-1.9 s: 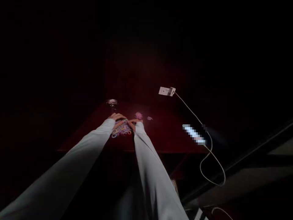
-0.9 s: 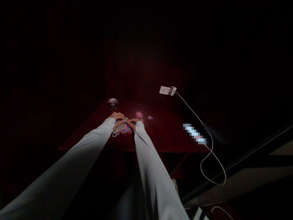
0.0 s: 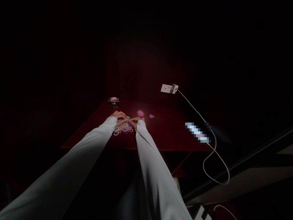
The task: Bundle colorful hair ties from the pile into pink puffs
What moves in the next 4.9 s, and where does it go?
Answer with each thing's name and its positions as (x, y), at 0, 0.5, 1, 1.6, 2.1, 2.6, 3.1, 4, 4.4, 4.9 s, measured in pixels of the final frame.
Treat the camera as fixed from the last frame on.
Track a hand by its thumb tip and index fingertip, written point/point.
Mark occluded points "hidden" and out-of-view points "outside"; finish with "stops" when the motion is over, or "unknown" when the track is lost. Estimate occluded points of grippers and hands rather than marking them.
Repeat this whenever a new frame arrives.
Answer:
small purple hair tie: (129, 119) (129, 119) (130, 119) (154, 118) hidden hidden hidden hidden hidden hidden
left hand: (126, 119)/(125, 121) (126, 119)/(125, 121) (126, 119)/(125, 121) (121, 113)/(122, 116) (122, 110)/(123, 114) (127, 112)/(128, 118) (128, 115)/(124, 121) (129, 116)/(127, 118) stops
right hand: (127, 120)/(127, 121) (127, 119)/(128, 122) (132, 119)/(131, 120) (155, 116)/(155, 117) (128, 123)/(128, 121) (127, 116)/(128, 120) (128, 116)/(129, 119) stops

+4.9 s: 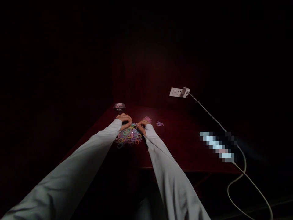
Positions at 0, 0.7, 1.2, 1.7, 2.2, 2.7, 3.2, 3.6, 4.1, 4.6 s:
small purple hair tie: (136, 125) (161, 121) hidden hidden hidden hidden hidden hidden hidden hidden
left hand: (131, 122)/(130, 125) (131, 121)/(130, 124) (130, 120)/(130, 124) (127, 117)/(126, 121) (128, 118)/(127, 123) (129, 120)/(127, 124) (130, 121)/(127, 124) (130, 121)/(128, 125) (134, 126)/(133, 127) (134, 126)/(133, 128)
right hand: (135, 124)/(135, 128) (162, 120)/(162, 122) (163, 120)/(162, 123) (135, 127)/(135, 125) (136, 127)/(138, 128) (135, 131)/(135, 131) (135, 133)/(133, 130) (135, 134)/(133, 131) (135, 131)/(135, 130) (134, 126)/(134, 128)

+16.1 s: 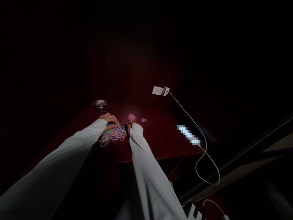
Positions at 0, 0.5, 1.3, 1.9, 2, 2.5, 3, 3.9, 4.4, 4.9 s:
right hand: (128, 125)/(125, 125) (127, 125)/(123, 125) (119, 128)/(118, 125) stops

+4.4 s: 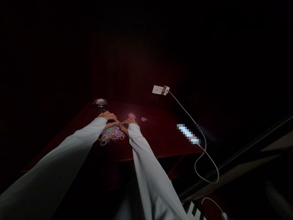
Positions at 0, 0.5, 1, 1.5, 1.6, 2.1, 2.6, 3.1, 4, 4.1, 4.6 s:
small purple hair tie: (119, 123) (119, 123) (119, 123) (119, 123) (119, 123) (145, 118) hidden hidden hidden hidden hidden
left hand: (117, 122)/(116, 123) (117, 122)/(117, 123) (117, 123)/(117, 123) (117, 122)/(117, 123) (117, 122)/(117, 123) (116, 121)/(117, 122) (115, 117)/(115, 119) (113, 114)/(111, 118) stops
right hand: (119, 126)/(118, 126) (119, 127)/(118, 126) (120, 127)/(118, 126) (119, 126)/(118, 125) (119, 126)/(118, 125) (146, 118)/(145, 118) (136, 119)/(135, 116) (116, 126)/(116, 126) (117, 121)/(116, 123) (117, 121)/(117, 122) (115, 126)/(116, 126)

